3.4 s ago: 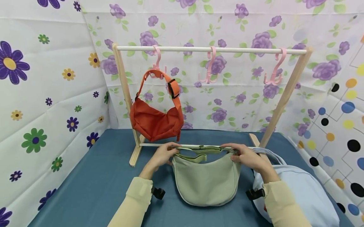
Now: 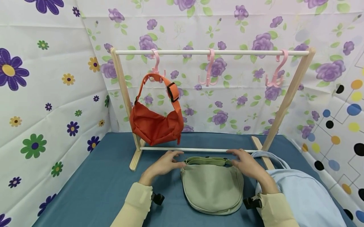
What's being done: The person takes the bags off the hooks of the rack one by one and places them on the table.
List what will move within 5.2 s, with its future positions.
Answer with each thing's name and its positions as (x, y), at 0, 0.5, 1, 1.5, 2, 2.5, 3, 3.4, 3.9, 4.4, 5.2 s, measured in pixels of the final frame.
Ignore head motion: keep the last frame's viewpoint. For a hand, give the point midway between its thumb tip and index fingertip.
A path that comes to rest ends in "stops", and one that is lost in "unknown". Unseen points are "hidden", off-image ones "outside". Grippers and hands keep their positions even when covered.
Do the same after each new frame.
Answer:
left hand: (183, 157) (179, 150) (170, 140) (164, 133) (164, 131) (160, 122) (157, 112) (156, 102) (150, 84) (150, 74) (154, 57)
right hand: (225, 155) (218, 154) (210, 156) (202, 154) (194, 148) (193, 141) (193, 131) (190, 124) (189, 114) (185, 105) (177, 94)

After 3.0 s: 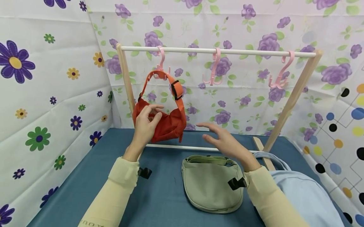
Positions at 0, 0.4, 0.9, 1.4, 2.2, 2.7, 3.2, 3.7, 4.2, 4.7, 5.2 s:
orange-red waist bag: (159, 124) (159, 124) (159, 124) (159, 124) (159, 124) (159, 124) (159, 124) (163, 125) (163, 126) (168, 120) (164, 130)
left hand: (161, 110) (160, 99) (155, 82) (155, 71) (159, 54) (166, 53) stops
right hand: (196, 130) (194, 123) (193, 113) (189, 104) (181, 92) (179, 89) (175, 86) (170, 82) (167, 80) (162, 72) (161, 78)

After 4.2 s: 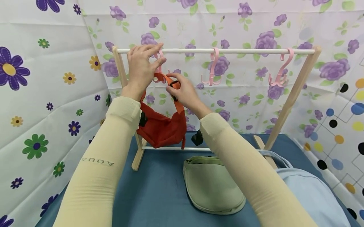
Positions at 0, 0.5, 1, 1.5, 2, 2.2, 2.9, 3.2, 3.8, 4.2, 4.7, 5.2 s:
orange-red waist bag: (162, 128) (167, 122) (163, 132) (170, 132) (174, 135) (177, 134) (177, 129) (179, 127) (174, 124) (168, 124) (165, 129) (160, 143)
left hand: (163, 53) (164, 53) (163, 54) (152, 56) (153, 109) (156, 113) (147, 101) (147, 97) (152, 84) (146, 81) (130, 97) (125, 115)
right hand: (165, 81) (160, 74) (158, 80) (164, 82) (170, 82) (175, 82) (196, 98) (198, 106) (195, 121) (195, 127) (200, 122) (194, 130)

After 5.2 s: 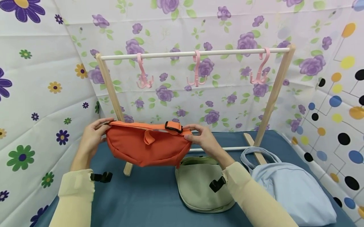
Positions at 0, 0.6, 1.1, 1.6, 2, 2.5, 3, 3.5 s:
orange-red waist bag: (148, 146) (140, 161) (135, 171) (132, 178) (131, 181) stops
left hand: (113, 120) (108, 137) (107, 147) (106, 156) (104, 160) (104, 164) (105, 166) unknown
right hand: (182, 132) (173, 144) (166, 153) (163, 159) (163, 163) stops

